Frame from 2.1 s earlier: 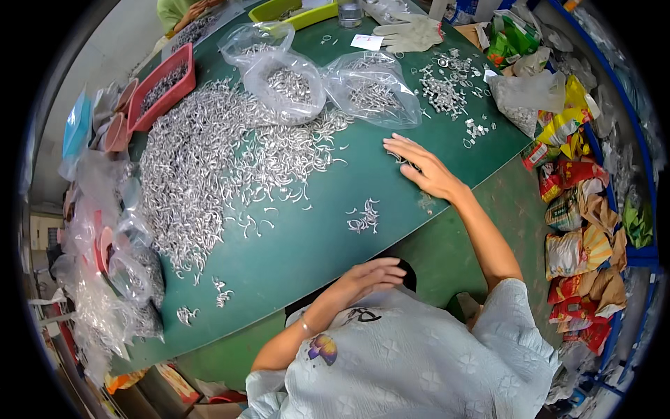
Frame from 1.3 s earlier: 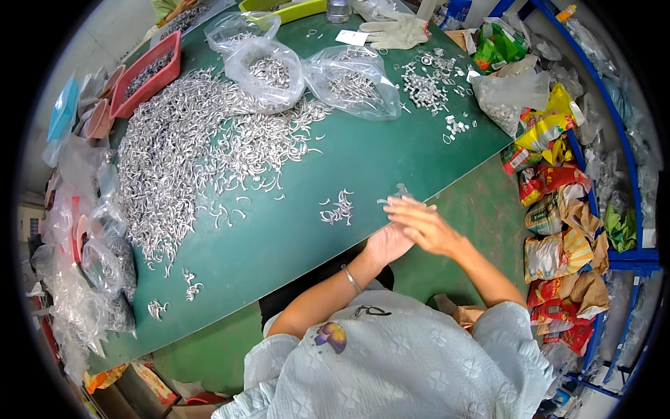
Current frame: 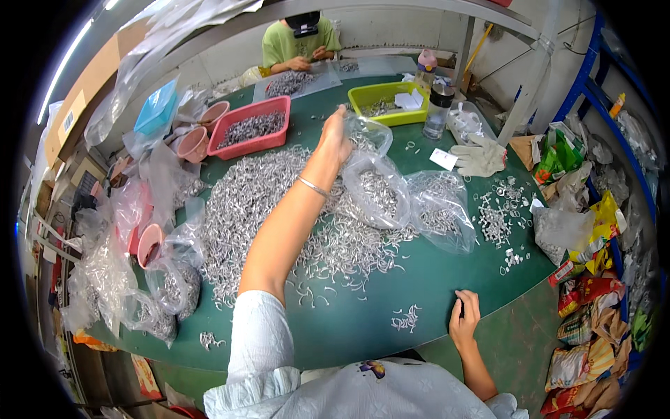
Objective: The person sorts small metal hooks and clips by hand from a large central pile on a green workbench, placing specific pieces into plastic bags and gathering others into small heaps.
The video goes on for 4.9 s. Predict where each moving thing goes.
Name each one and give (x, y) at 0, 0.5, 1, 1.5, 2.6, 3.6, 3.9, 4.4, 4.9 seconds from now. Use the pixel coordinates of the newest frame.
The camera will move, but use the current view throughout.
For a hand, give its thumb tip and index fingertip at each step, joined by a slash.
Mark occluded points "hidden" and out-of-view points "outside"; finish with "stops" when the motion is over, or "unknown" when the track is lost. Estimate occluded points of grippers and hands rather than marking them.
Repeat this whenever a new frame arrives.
small heap of metal hooks: (257, 333) (257, 333) (257, 333) (257, 333) (257, 333) (255, 344) (261, 359) (271, 384) hidden
left hand: (343, 102)/(352, 110) (334, 319)/(342, 315) (398, 346)/(414, 347) (396, 331)/(419, 334) (382, 195)/(384, 180) (258, 367)/(244, 359) (284, 363)/(300, 360) (271, 369)/(280, 376) (153, 283)/(160, 273)
right hand: (460, 300)/(459, 294) (432, 310)/(433, 291) (402, 321)/(395, 305) (398, 361)/(390, 350) (418, 312)/(418, 303) (259, 349)/(245, 328) (275, 364)/(262, 357) (290, 355)/(282, 354) (283, 349)/(277, 348)

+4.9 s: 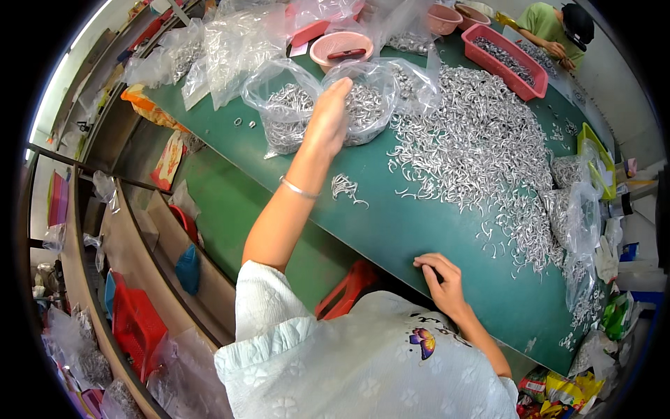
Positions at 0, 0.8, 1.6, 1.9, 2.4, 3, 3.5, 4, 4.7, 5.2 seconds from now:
small heap of metal hooks: (345, 188) (329, 233) (335, 242) (329, 249) (345, 226) (265, 87) hidden hidden hidden hidden
left hand: (347, 83)/(351, 81) (314, 234)/(305, 215) (319, 239)/(319, 218) (311, 240)/(315, 225) (322, 212)/(333, 191) (246, 82)/(260, 67) (282, 83)/(288, 69) (485, 186)/(488, 154) (452, 223)/(476, 184) (458, 213)/(480, 195)
right hand: (425, 266)/(420, 260) (334, 241)/(329, 221) (340, 223)/(325, 223) (339, 220)/(320, 225) (414, 209)/(389, 194) (448, 239)/(446, 224) (475, 239)/(475, 227) (506, 169)/(525, 155) (484, 180)/(499, 159) (485, 236)/(491, 213)

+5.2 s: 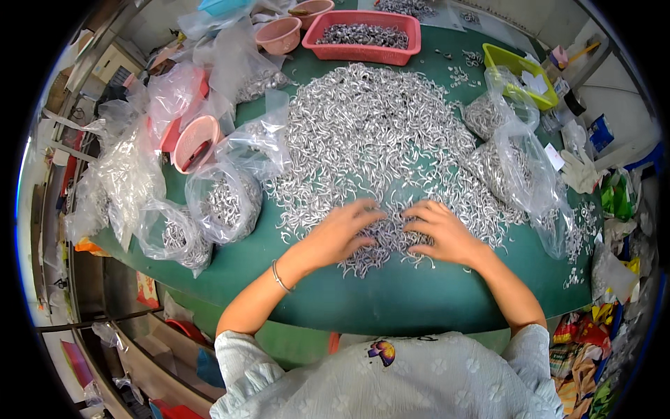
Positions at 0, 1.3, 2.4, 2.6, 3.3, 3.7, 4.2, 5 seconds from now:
large pile of metal hooks: (375, 157) (374, 164) (373, 159) (374, 161) (387, 177) (385, 178) (398, 184) (400, 177)
handful of metal clips: hidden hidden hidden hidden (489, 227) (498, 231) (509, 237) (495, 231)
left hand: (369, 245)/(383, 215) (362, 143)/(361, 108) (398, 185)/(400, 157) (402, 212)/(408, 191) (376, 270)/(386, 248) (417, 257)/(432, 227) (385, 241)/(394, 233) (459, 221)/(466, 210)
right hand: (413, 247)/(407, 222) (393, 142)/(403, 112) (405, 209)/(411, 178) (409, 228)/(412, 206) (482, 230)/(486, 208) (457, 237)/(468, 220) (504, 237)/(508, 232) (494, 234)/(497, 224)

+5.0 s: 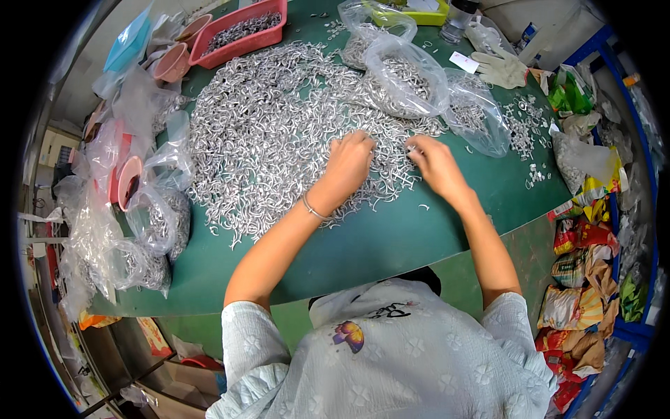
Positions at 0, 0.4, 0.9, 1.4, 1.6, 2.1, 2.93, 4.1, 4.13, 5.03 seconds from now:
large pile of metal hooks: (288, 136) (290, 134) (290, 134) (290, 134) (290, 134) (290, 134) (290, 134) (290, 134) (290, 134) (271, 155)
handful of metal clips: (412, 151) (415, 158) (432, 162) (413, 171) (416, 170) (427, 167) (416, 177) hidden hidden hidden
left hand: (369, 156)/(373, 142) (351, 144)/(355, 135) (363, 159)/(366, 150) (383, 154)/(373, 138) (380, 155)/(370, 139) (366, 151)/(363, 138) (400, 170)/(398, 171) (452, 139)/(464, 120) (448, 155)/(460, 136) (299, 243)/(289, 209)
right hand: (413, 155)/(412, 144) (413, 163)/(416, 154) (423, 160)/(417, 149) (410, 181)/(416, 171) (416, 175)/(419, 172) (429, 162)/(431, 161) (419, 157)/(415, 160) (479, 124)/(487, 108) (478, 128)/(486, 112) (353, 220)/(339, 206)

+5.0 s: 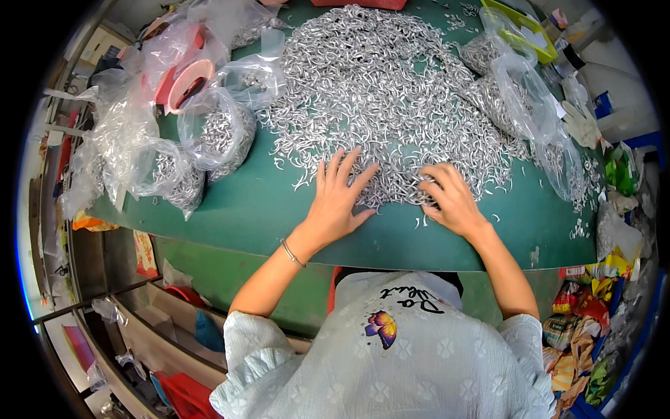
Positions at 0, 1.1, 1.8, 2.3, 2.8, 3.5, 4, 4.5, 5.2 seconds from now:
large pile of metal hooks: (372, 110) (392, 117) (384, 112) (390, 106) (402, 110) (399, 114) (402, 114) (406, 112) (401, 111)
handful of metal clips: hidden (496, 194) hidden hidden hidden (485, 210) (499, 213) (526, 198) (496, 204)
left hand: (366, 207)/(375, 170) (343, 121)/(345, 99) (338, 134)/(352, 114) (377, 179)/(387, 160) (370, 165)/(367, 160) (426, 198)/(429, 186) (443, 210)/(445, 200) (460, 229)/(476, 204) (433, 212)/(445, 201)
right hand: (427, 205)/(423, 186) (488, 189)/(498, 182) (413, 190)/(416, 183) (505, 179)/(503, 172) (452, 228)/(444, 222) (470, 212)/(476, 198) (483, 216)/(485, 207) (535, 192)/(532, 193) (490, 208)/(494, 194)

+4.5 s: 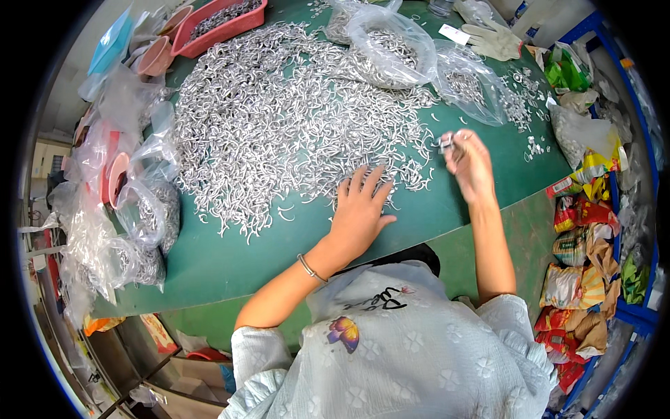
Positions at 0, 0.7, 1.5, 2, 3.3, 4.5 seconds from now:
large pile of metal hooks: (283, 124) (282, 124) (282, 127) hidden (271, 122) (261, 129)
handful of metal clips: (448, 145) (420, 165) (452, 158) (539, 109) hidden hidden
left hand: (387, 208)/(389, 177) (351, 203)/(355, 188) (330, 193)/(340, 181) unknown
right hand: (456, 133)/(453, 137) (415, 172)/(413, 156) (443, 154)/(447, 150) (529, 98)/(527, 102) (280, 97)/(278, 68) (243, 103)/(245, 81)

